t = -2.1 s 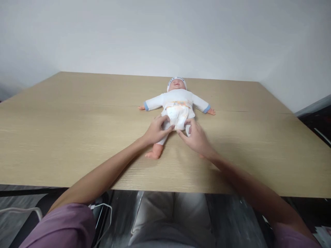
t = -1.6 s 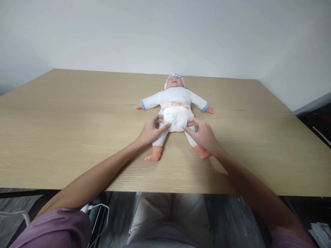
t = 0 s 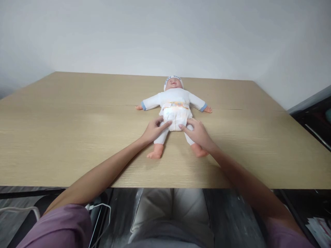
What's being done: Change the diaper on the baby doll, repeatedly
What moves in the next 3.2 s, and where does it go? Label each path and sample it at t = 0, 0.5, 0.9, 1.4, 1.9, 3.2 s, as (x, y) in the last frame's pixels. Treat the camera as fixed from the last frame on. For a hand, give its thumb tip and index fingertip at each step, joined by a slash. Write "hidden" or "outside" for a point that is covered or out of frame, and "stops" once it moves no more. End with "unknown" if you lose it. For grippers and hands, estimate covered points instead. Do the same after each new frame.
baby doll in white outfit: (175, 104) (175, 104) (175, 104) (182, 120) outside outside
white disposable diaper: (175, 116) (177, 116) (177, 116) (188, 134) outside outside
left hand: (173, 121)/(171, 123) (169, 119)/(168, 122) (158, 109)/(156, 101) (162, 121)/(151, 117) outside outside
right hand: (179, 125)/(182, 127) (185, 125)/(186, 124) (196, 111)/(200, 101) (198, 116)/(197, 111) (218, 247)/(205, 230) (221, 238)/(219, 228)

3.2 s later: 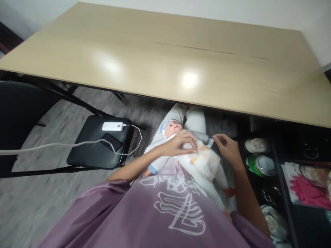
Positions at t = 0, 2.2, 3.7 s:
baby doll in white outfit: (190, 152) (185, 151) (198, 113)
white disposable diaper: (204, 161) (199, 119) hidden
left hand: (197, 154)/(196, 152) (202, 177)/(213, 170) (172, 102)/(169, 95)
right hand: (213, 137)/(212, 138) (206, 134)/(206, 132) (228, 103)/(231, 99)

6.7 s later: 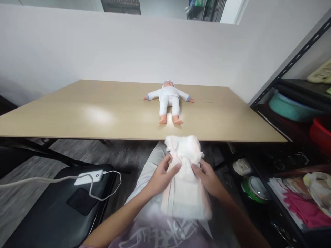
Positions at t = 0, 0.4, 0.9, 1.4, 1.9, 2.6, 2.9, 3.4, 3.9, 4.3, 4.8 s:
baby doll in white outfit: (169, 96) (169, 96) (169, 96) (169, 96) (168, 95) (167, 94) (166, 90) (165, 90) (164, 89) stops
white disposable diaper: (185, 178) (173, 152) (170, 152) (168, 143) (169, 142) (169, 137) (166, 118) (165, 112) stops
left hand: (181, 161)/(180, 161) (167, 145)/(165, 147) (166, 144)/(165, 147) (156, 125)/(158, 125) (166, 120)/(176, 119) (174, 81)/(174, 79) (168, 71)/(171, 74) unknown
right hand: (190, 162)/(186, 163) (174, 143)/(173, 145) (172, 137)/(173, 129) (162, 138)/(160, 127) (161, 139)/(159, 127) (160, 122)/(159, 113) (159, 105)/(161, 101) (171, 105)/(173, 104) (177, 107)/(172, 103) (180, 113)/(173, 112) (180, 111)/(173, 111)

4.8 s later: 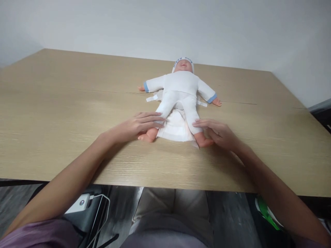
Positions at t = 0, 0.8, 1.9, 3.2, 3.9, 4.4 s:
white disposable diaper: (176, 125) (183, 121) (182, 113) stops
left hand: (152, 132)/(165, 128) (173, 133)/(172, 128) (174, 93)/(172, 99) (201, 114)/(198, 99) (198, 115)/(199, 94) (152, 116)/(152, 112)
right hand: (207, 129)/(194, 128) (202, 128)/(195, 127) (196, 96)/(194, 100) (205, 117)/(212, 122) (198, 108)/(197, 102) (197, 116)/(194, 101)

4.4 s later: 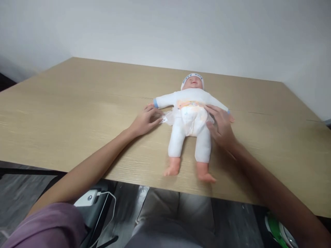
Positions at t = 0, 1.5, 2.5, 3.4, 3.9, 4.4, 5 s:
left hand: (163, 119)/(163, 116) (186, 100)/(180, 102) (190, 135)/(182, 134) (188, 134)/(182, 130) (189, 131)/(181, 124) (185, 123)/(182, 126) (170, 110)/(166, 99)
right hand: (206, 122)/(204, 108) (187, 102)/(191, 106) (194, 140)/(196, 140) (199, 133)/(206, 129) (198, 132)/(201, 137) (201, 130)/(203, 132) (214, 117)/(219, 107)

